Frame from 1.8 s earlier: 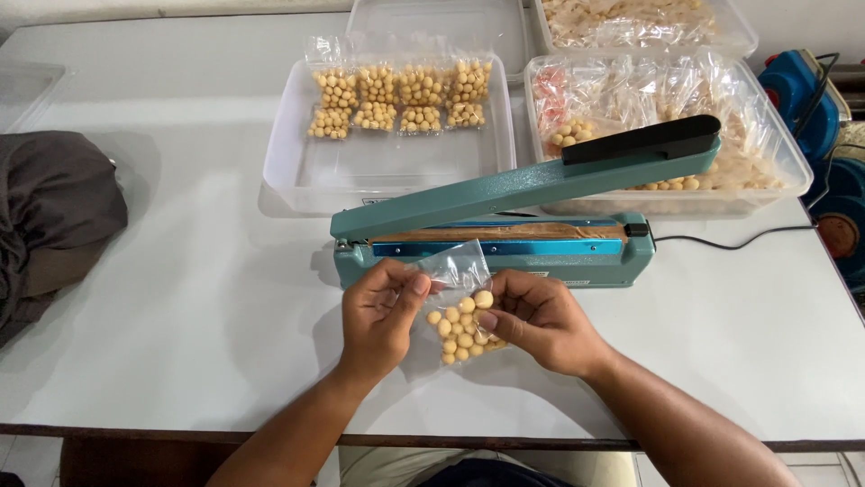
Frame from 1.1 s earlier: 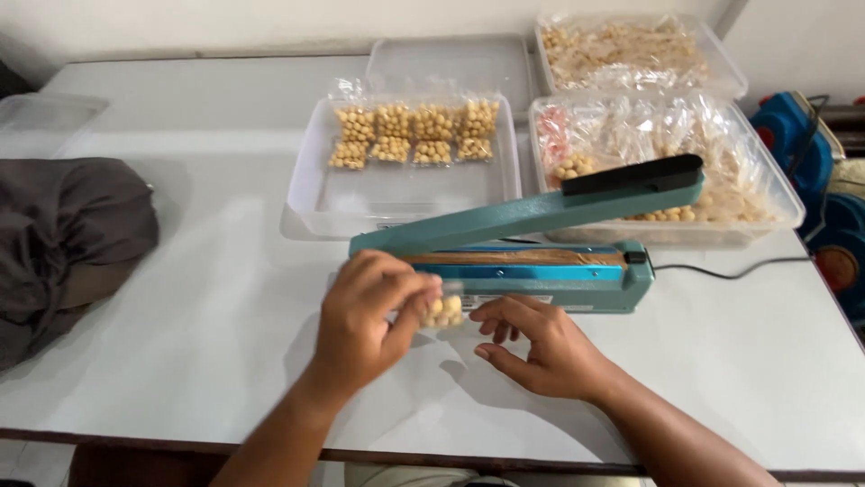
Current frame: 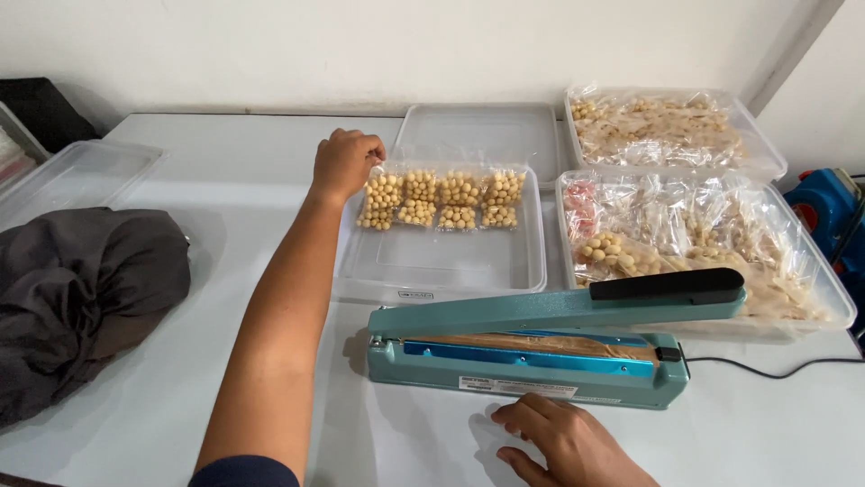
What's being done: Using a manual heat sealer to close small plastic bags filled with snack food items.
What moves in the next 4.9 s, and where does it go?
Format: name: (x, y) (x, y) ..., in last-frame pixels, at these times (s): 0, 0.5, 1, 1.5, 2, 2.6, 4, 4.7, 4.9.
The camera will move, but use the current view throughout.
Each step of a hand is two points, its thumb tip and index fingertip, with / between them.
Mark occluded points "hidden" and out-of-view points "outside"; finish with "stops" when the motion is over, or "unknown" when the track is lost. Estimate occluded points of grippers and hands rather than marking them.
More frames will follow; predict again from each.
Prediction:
small clear bag of round snacks: (604, 249) (604, 249) (604, 249) (604, 249) (613, 235) (661, 198) (538, 413) (534, 405) (536, 403)
left hand: (374, 157)/(380, 161) (373, 169)/(381, 164) (445, 170)/(438, 147) outside/(580, 446) (559, 475)/(565, 436) (556, 477)/(560, 436) (556, 480)/(544, 378) (533, 423)/(533, 376) (545, 454)/(538, 386)
right hand: (501, 452)/(491, 420) (499, 453)/(493, 422) (516, 449)/(507, 418) (784, 389)/(744, 383) (671, 257)/(630, 229) (694, 168)/(679, 170) (567, 439)/(574, 421) (544, 441)/(556, 397) (544, 433)/(552, 393)

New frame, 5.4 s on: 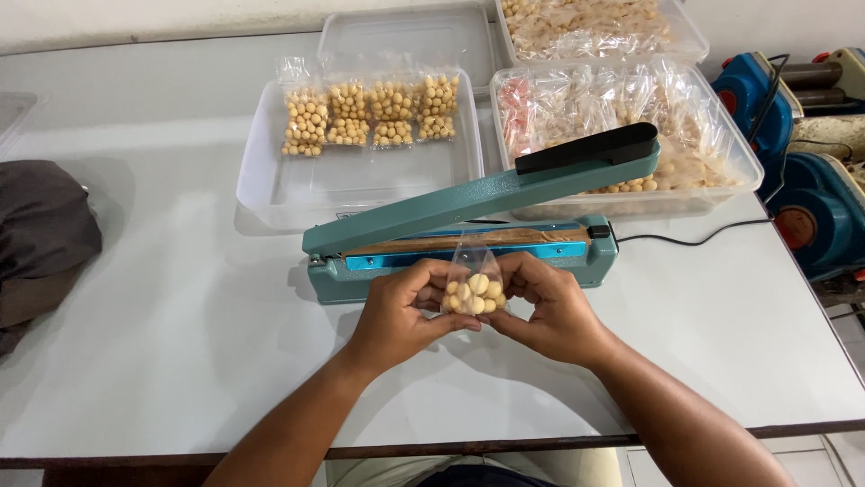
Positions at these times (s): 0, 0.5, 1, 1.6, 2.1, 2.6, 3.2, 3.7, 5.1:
small clear bag of round snacks: (474, 287) (464, 294) (462, 291) (472, 293) (477, 292) (472, 294) (479, 304) (476, 291) (477, 286)
left hand: (477, 326)/(466, 273) (478, 326)/(466, 283) (478, 312)/(469, 284) (457, 279)/(465, 271) (459, 280)/(466, 266) (485, 318)/(473, 284) (474, 296)/(473, 290) (462, 280)/(466, 270) (444, 278)/(452, 276)
right hand: (477, 316)/(486, 282) (477, 332)/(486, 285) (487, 307)/(494, 290) (501, 294)/(505, 287) (501, 285)/(504, 276) (499, 285)/(499, 283) (487, 297)/(496, 269) (498, 289)/(503, 283) (512, 274)/(508, 271)

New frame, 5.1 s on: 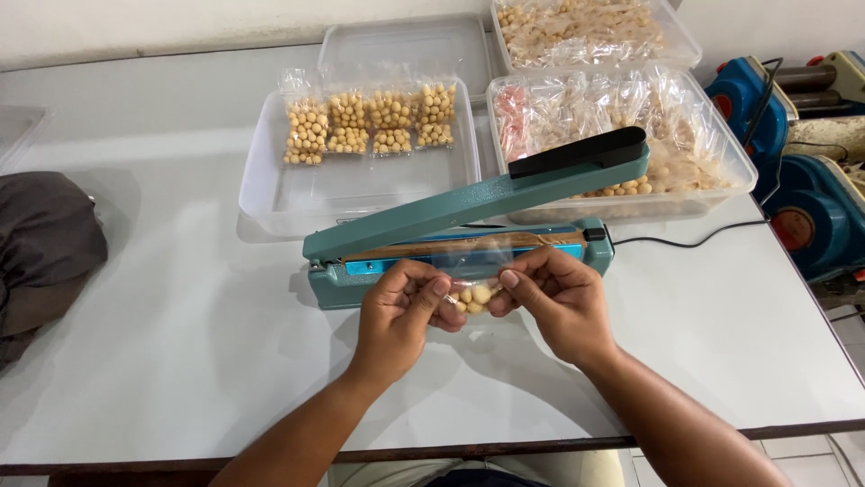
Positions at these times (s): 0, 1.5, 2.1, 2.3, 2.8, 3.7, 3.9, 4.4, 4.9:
small clear bag of round snacks: (473, 288) (468, 281) (471, 301) (472, 302) (475, 303) (479, 303) (495, 298) (489, 297) (482, 288)
left hand: (441, 281)/(449, 279) (434, 279)/(442, 275) (435, 281)/(444, 282) (436, 282)/(446, 282) (433, 280)/(444, 284) (428, 274)/(445, 274) (503, 360)/(476, 278) (497, 330)/(484, 311) (499, 319)/(488, 308)
right hand: (508, 277)/(504, 274) (495, 288)/(492, 271) (509, 279)/(501, 288) (514, 276)/(504, 284) (520, 269)/(510, 271) (529, 262)/(519, 265) (542, 257)/(532, 260) (529, 250)/(522, 257) (557, 233)/(563, 226)

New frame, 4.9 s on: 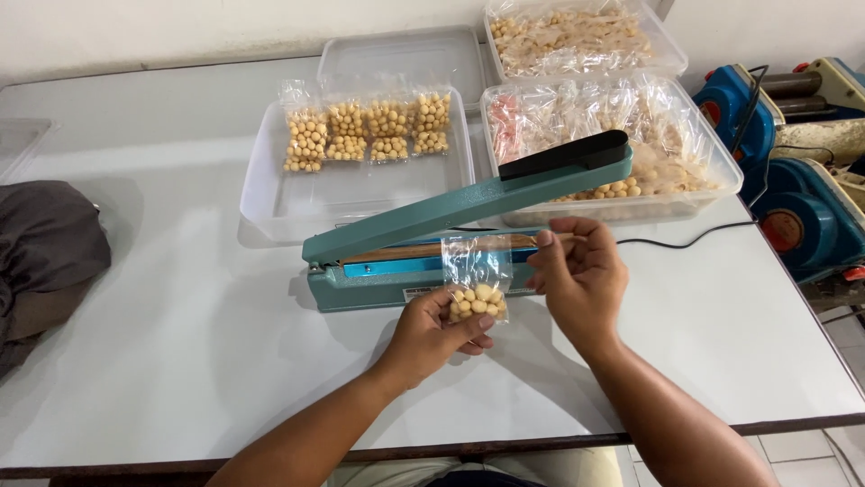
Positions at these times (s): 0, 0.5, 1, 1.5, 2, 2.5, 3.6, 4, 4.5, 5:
small clear bag of round snacks: (477, 288) (467, 285) (443, 272) (432, 275) (420, 269) (421, 270) (419, 271) (419, 272) (418, 274) (418, 279)
teal heat sealer arm with black handle: (469, 200) (469, 200) (469, 200) (469, 200) (469, 200) (462, 203) (470, 229) (470, 233) stops
left hand: (494, 318)/(483, 308) (482, 302)/(475, 304) (454, 280)/(453, 294) (444, 284)/(440, 301) (426, 274)/(427, 294) (425, 274)/(434, 291) (424, 273)/(431, 291) (424, 273)/(429, 294) (426, 275)/(431, 295) (404, 290)/(362, 297)
right hand: (549, 233)/(555, 227) (551, 236)/(554, 228) (543, 240)/(546, 229) (535, 248)/(537, 236) (523, 255)/(534, 237) (513, 213)/(541, 137) (512, 258)/(536, 179) (513, 264)/(538, 188) (509, 268)/(539, 192) (498, 278)/(538, 194)

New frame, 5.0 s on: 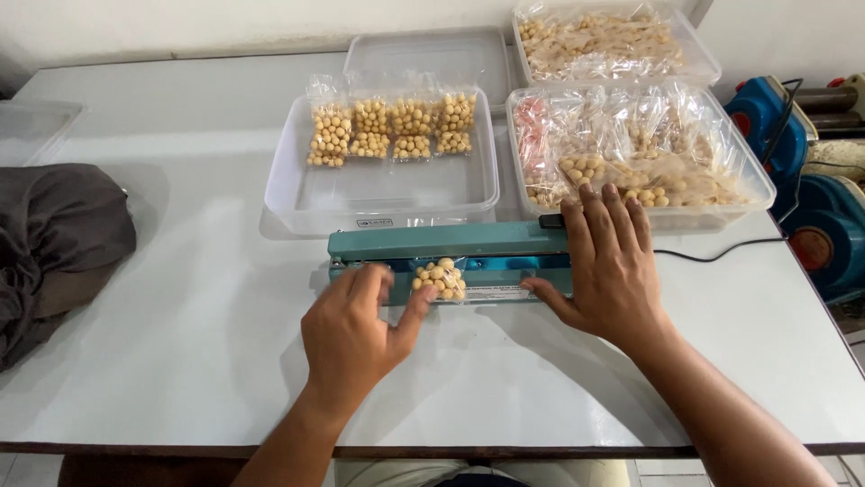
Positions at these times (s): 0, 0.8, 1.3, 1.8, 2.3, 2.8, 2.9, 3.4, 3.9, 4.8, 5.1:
teal heat sealer arm with black handle: (491, 239) (487, 239) (487, 240) (487, 240) (488, 240) (489, 241) (488, 240) (489, 239) (495, 227) (501, 204) (501, 204)
left hand: (428, 290)/(386, 294) (476, 322)/(431, 229) (477, 322)/(429, 229) (477, 320)/(430, 230) (477, 320)/(428, 229) (477, 319)/(429, 230) (478, 320)/(429, 230) (472, 317)/(430, 230) (470, 311)/(420, 225) (429, 290)/(406, 332) (426, 276)/(442, 316)
right hand: (522, 283)/(568, 200) (522, 284)/(568, 206) (521, 283)/(569, 206) (522, 282)/(569, 208) (522, 281)/(569, 207) (522, 283)/(569, 207) (521, 283)/(570, 208) (525, 277)/(570, 205) (533, 255)/(569, 173) (457, 299)/(464, 302) (452, 279)/(451, 298)

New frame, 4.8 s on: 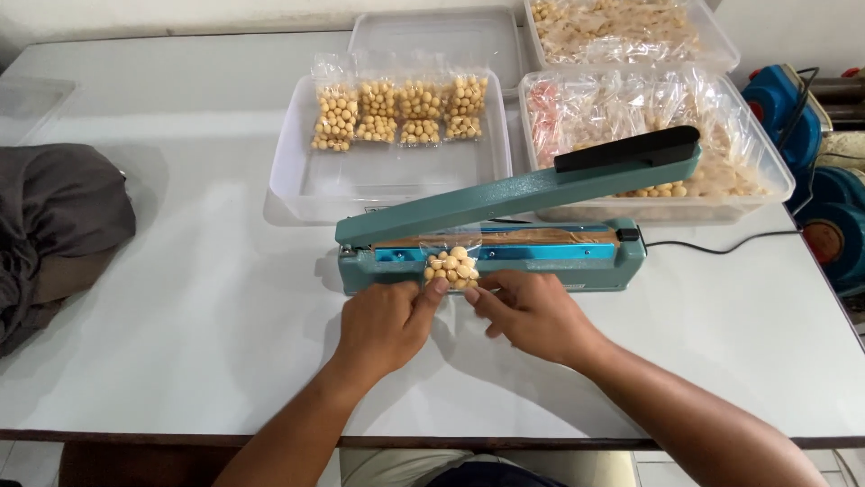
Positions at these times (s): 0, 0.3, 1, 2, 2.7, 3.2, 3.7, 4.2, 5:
small clear bag of round snacks: (451, 262) (452, 261) (440, 255) (469, 286) (471, 293) (469, 290) (463, 291) (466, 294) (440, 283)
left hand: (441, 281)/(416, 324) (438, 267)/(453, 307) (434, 278)/(459, 315) (463, 304)/(457, 281) (456, 297)/(457, 285) (449, 292)/(453, 287) (459, 297)/(463, 284) (462, 298)/(465, 288) (439, 261)/(439, 257)
right hand: (470, 291)/(476, 294) (465, 271)/(463, 290) (455, 263)/(457, 270) (488, 302)/(487, 287) (485, 294)/(486, 289) (486, 296)/(489, 288) (473, 307)/(481, 290) (479, 300)/(485, 289) (476, 317)/(476, 291)

